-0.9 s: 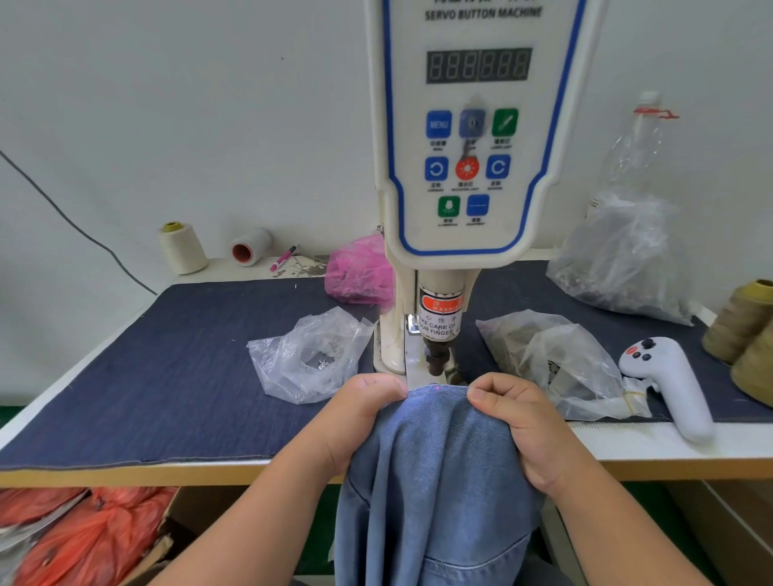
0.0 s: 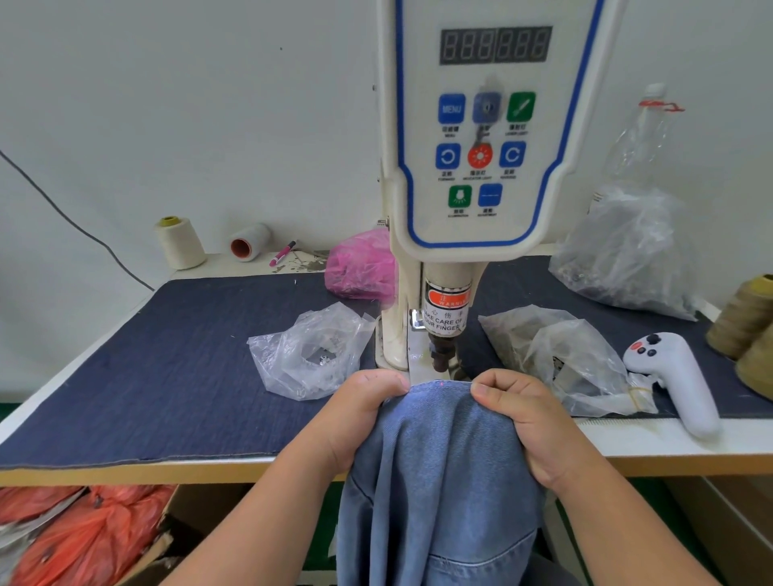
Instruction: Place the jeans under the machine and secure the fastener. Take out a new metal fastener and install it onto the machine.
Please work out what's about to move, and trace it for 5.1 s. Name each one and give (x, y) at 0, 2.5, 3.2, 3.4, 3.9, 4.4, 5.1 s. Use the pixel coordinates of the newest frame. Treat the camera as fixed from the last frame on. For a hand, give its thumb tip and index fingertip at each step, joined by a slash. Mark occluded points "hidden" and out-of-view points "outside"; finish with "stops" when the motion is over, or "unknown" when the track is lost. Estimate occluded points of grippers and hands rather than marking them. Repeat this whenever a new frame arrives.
blue denim jeans: (440, 487) (162, 372) (156, 397) stops
left hand: (408, 391)/(398, 407) (199, 237)/(152, 232) (317, 349)/(325, 358) (316, 347)/(323, 356) (313, 341)/(327, 342) (346, 314)/(351, 315) (433, 365)/(430, 344)
right hand: (471, 393)/(470, 404) (528, 374)/(518, 371) (522, 391)/(514, 390) stops

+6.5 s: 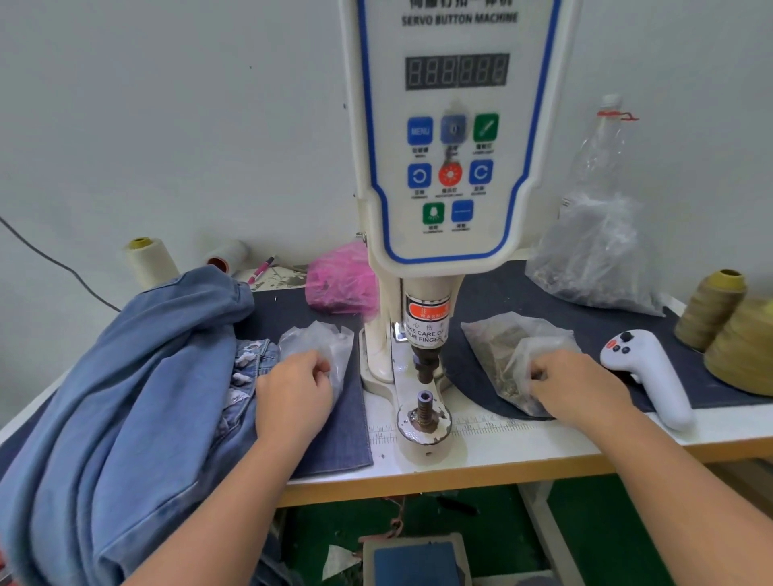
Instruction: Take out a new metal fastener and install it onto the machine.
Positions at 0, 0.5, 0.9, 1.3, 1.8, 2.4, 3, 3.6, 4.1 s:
small metal fastener tack: hidden hidden hidden (501, 368) (456, 387) (432, 384) (424, 385) hidden hidden
right hand: (541, 385)/(525, 387) (544, 363)/(541, 381) (545, 361)/(541, 368) (503, 363)/(498, 367) (457, 385)/(459, 386) (431, 383)/(429, 377) (423, 395)/(430, 361) (450, 407)/(442, 370) (445, 413)/(449, 387)

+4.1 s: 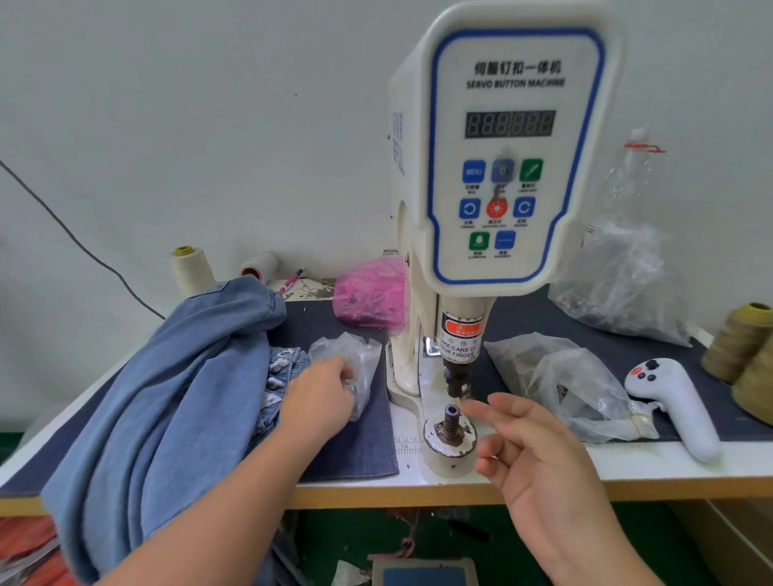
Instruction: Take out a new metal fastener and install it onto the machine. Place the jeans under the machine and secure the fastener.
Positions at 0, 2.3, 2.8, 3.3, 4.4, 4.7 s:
blue denim jeans: (175, 423) hidden (439, 492) (488, 537) (485, 552) (449, 573)

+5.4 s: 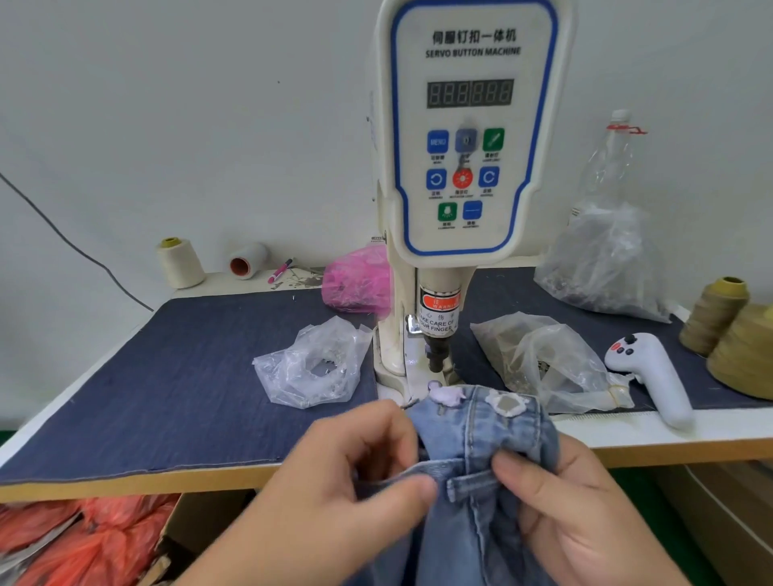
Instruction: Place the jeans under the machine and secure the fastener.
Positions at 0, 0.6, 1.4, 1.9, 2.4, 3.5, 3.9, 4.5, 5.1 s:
blue denim jeans: (465, 501) (444, 517) (427, 454) (434, 456) (453, 455) (444, 459) (440, 459) (436, 465) (436, 464)
left hand: (426, 486)/(399, 478) (426, 458)/(400, 494) (423, 347)/(397, 364) (423, 367)/(401, 348) (452, 430)/(419, 416) (433, 381)/(417, 417) (427, 376)/(420, 413) (422, 390)/(422, 400) (420, 395)/(420, 403)
right hand: (487, 490)/(446, 420) (461, 491)/(444, 482) (437, 342)/(432, 357) (449, 361)/(448, 373) (451, 361)/(444, 371) (445, 354)/(436, 365) (441, 357)/(432, 364) (446, 363)/(433, 370) (446, 365)/(434, 368)

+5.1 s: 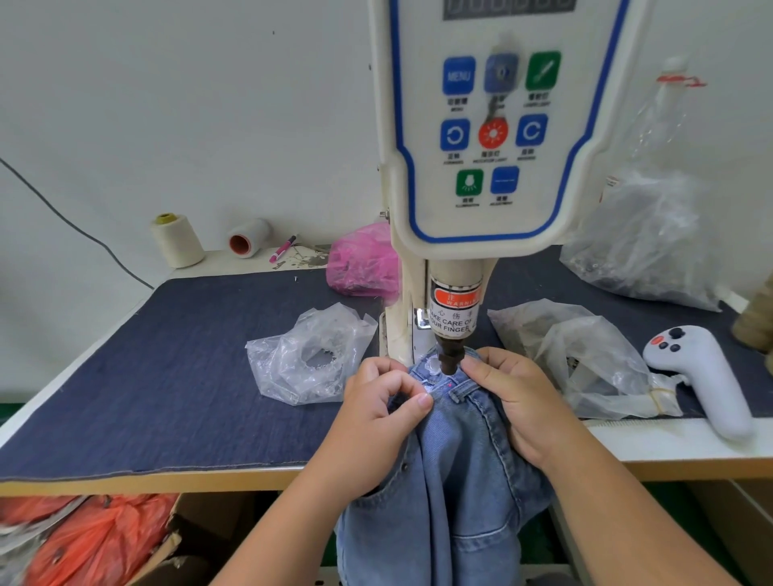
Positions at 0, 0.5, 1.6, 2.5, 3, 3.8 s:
left hand: (430, 396)/(430, 407) (425, 403)/(429, 414) (413, 399)/(412, 395) (393, 397)/(408, 395) stops
right hand: (460, 364)/(446, 366) (465, 381)/(449, 368) (463, 371)/(453, 361) (464, 374)/(452, 366) stops

